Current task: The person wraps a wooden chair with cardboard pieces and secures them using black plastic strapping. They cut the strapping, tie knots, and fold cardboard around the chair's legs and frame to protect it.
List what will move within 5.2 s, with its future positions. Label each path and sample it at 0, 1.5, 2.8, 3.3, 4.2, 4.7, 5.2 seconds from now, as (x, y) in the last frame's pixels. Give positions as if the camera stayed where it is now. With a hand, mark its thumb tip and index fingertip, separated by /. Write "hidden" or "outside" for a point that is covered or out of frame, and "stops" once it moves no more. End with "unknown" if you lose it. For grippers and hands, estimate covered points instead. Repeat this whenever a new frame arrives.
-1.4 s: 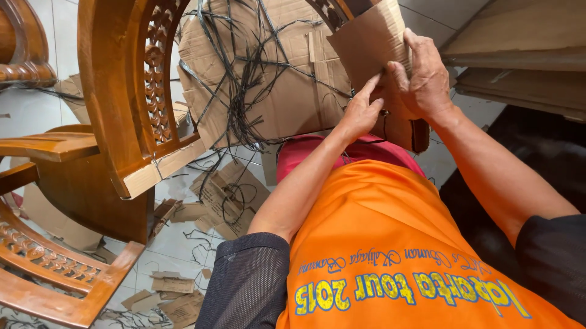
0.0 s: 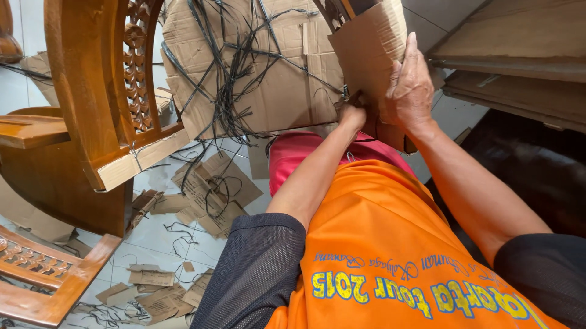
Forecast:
small corrugated cardboard piece: (371, 57) (371, 60) (365, 64) (379, 56) (378, 36) (375, 34) (390, 41)
black plastic strap: hidden hidden (166, 81) (295, 5) (386, 9) (383, 6) (377, 35)
left hand: (364, 106)/(363, 89) (379, 103)/(368, 79) (180, 88)/(189, 92) (324, 73)/(335, 77) (416, 49)/(397, 26) (417, 31)/(419, 34) (379, 28)/(390, 30)
right hand: (401, 61)/(415, 34) (388, 50)/(413, 44) (381, 49)/(394, 45) (391, 50)/(415, 47) (401, 51)/(409, 46) (399, 49)/(410, 44) (389, 59)/(409, 45)

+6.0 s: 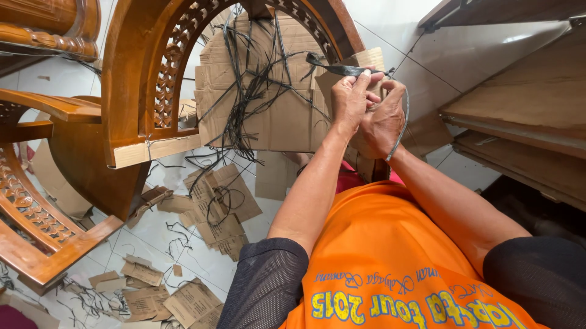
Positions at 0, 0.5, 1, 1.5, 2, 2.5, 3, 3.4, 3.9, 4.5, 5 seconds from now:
small corrugated cardboard piece: (353, 73) (359, 70) (357, 83) (358, 85) (362, 85) (356, 93) (360, 127) (365, 128) (377, 106) (380, 113) (376, 116)
black plastic strap: (353, 70) (348, 74) (362, 88) (366, 90) (367, 92) (362, 101) (361, 109) (359, 117) (354, 115) (385, 91) (394, 89)
left hand: (369, 71)/(376, 77) (361, 69)/(371, 73) (345, 102)/(351, 105) (357, 113)/(354, 111) (339, 78)/(350, 90) (356, 80)/(362, 88) (363, 81)/(362, 88) (366, 81)/(360, 87) (348, 88)/(341, 78) (395, 86)/(383, 90) (392, 96)/(381, 96)
right hand: (357, 105)/(386, 84) (359, 101)/(382, 65) (363, 102)/(380, 70) (365, 104)/(381, 71) (368, 103)/(384, 71) (372, 86)/(384, 81) (389, 82)/(375, 97) (367, 79)/(364, 84) (377, 94)/(369, 101) (396, 83)/(390, 91) (420, 77)/(411, 84)

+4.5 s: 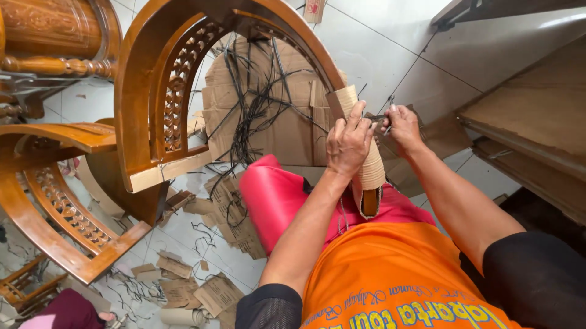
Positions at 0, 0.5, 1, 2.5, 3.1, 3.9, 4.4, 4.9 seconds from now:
small corrugated cardboard piece: (364, 146) (363, 147) (363, 149) (361, 162) (354, 159) stops
black plastic strap: (374, 119) (383, 115) (385, 118) (369, 112) (363, 115) (368, 131) (368, 128) (362, 122)
left hand: (375, 124)/(365, 126) (375, 130)/(365, 129) (368, 117)/(369, 119) (364, 115)/(359, 123) (353, 106)/(352, 120) (367, 145)/(360, 136) (359, 134)/(353, 136) (348, 123)/(350, 133)
right hand: (391, 105)/(385, 112) (414, 99)/(405, 107) (415, 102)/(408, 112) (363, 127)/(361, 112) (362, 128)/(364, 124) (365, 137)/(368, 147) (363, 134)/(367, 145) (362, 134)/(362, 127)

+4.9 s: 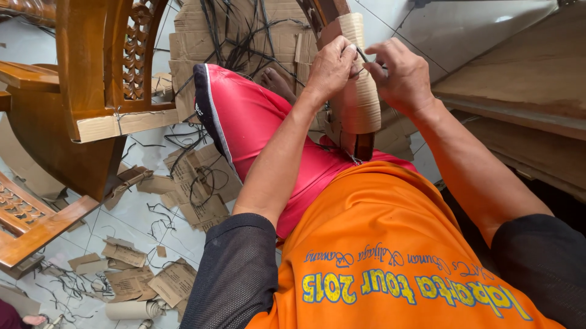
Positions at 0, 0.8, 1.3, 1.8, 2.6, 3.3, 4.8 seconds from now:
small corrugated cardboard piece: (359, 87) (359, 87) (359, 87) (359, 87) (343, 71) (345, 73) (348, 74)
black plastic strap: (362, 57) (366, 69) (356, 70) (342, 72) stops
left hand: (353, 49)/(355, 60) (367, 78)/(361, 75) (339, 74)/(330, 83) (329, 62)/(314, 50) (374, 129)/(348, 97) (359, 128)/(339, 103) (114, 97)/(93, 86)
right hand: (367, 62)/(368, 52) (367, 66)/(371, 78) (391, 58)/(391, 62) (415, 17)/outside (344, 60)/(357, 23) (342, 57)/(358, 22) (341, 62)/(353, 29)

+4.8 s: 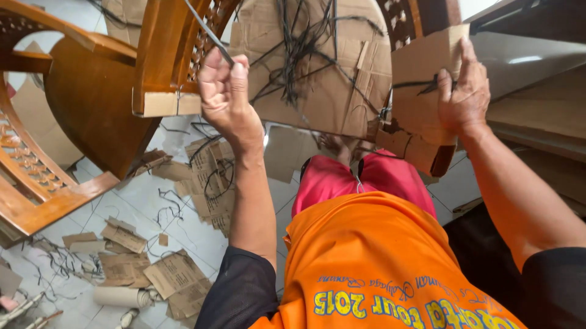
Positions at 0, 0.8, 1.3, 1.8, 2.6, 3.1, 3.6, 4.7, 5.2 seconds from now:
small corrugated cardboard piece: (423, 87) (420, 103) (416, 119) (387, 88) (328, 25) (244, 53) hidden (459, 95) (459, 95)
black plastic strap: (212, 37) (301, 220) (280, 209) (345, 165) (470, 126) hidden hidden (400, 144) (350, 122)
large folded cardboard sheet: (397, 147) (397, 147) (397, 147) (397, 147) (397, 147) (385, 148) (399, 143) outside hidden
left hand: (240, 71)/(222, 56) (302, 232)/(303, 232) (283, 222)/(281, 220) (325, 186)/(328, 180) (450, 138)/(451, 137) unknown
right hand: (443, 72)/(467, 41) (446, 109)/(449, 97) (404, 245)/(408, 242) (368, 261)/(366, 263) (384, 206)/(383, 205) (394, 166)/(403, 171) (405, 168)/(402, 175) outside unknown

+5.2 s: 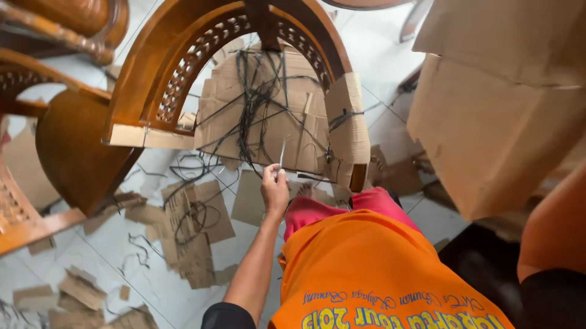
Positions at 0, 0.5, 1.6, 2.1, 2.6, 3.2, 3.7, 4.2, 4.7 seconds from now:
black plastic strap: (282, 154) (301, 202) (291, 108) (287, 104) (268, 91) (274, 67) (266, 57) (264, 59) (301, 75)
large folded cardboard sheet: hidden hidden (325, 41) (323, 33) (303, 33) (334, 0) (328, 9) (318, 19) (338, 30)
left hand: (282, 174)/(280, 170) (305, 209)/(302, 205) (311, 108)/(306, 116) (301, 100)/(297, 108) (293, 92)/(290, 100) (280, 73)/(293, 74) (275, 49)/(281, 54) (266, 51)/(283, 61) (306, 73)/(313, 81)

